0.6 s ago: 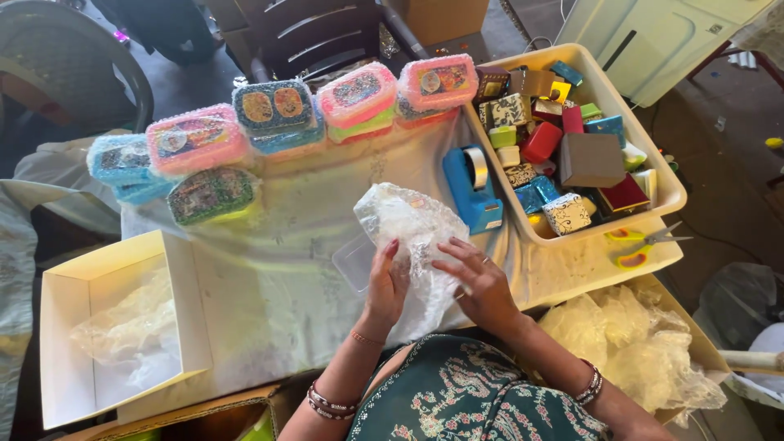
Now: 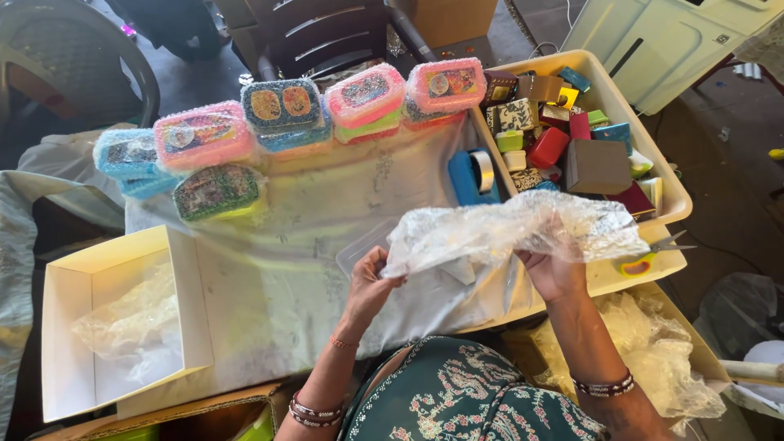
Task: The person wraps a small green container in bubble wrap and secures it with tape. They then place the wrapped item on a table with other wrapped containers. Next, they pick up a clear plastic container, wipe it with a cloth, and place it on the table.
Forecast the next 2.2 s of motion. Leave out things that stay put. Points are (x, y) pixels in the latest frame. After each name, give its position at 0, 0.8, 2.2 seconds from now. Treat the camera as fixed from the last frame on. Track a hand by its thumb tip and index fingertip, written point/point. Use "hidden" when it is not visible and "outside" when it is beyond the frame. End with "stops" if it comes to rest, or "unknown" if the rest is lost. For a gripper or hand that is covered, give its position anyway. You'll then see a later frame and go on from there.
clear bubble wrap sheet: (508, 233) (429, 247) (420, 253)
left hand: (404, 272)/(397, 265) (434, 223)/(424, 232) (321, 228)/(319, 222)
right hand: (556, 218)/(538, 215) (442, 245)/(464, 220) (511, 220)/(498, 211)

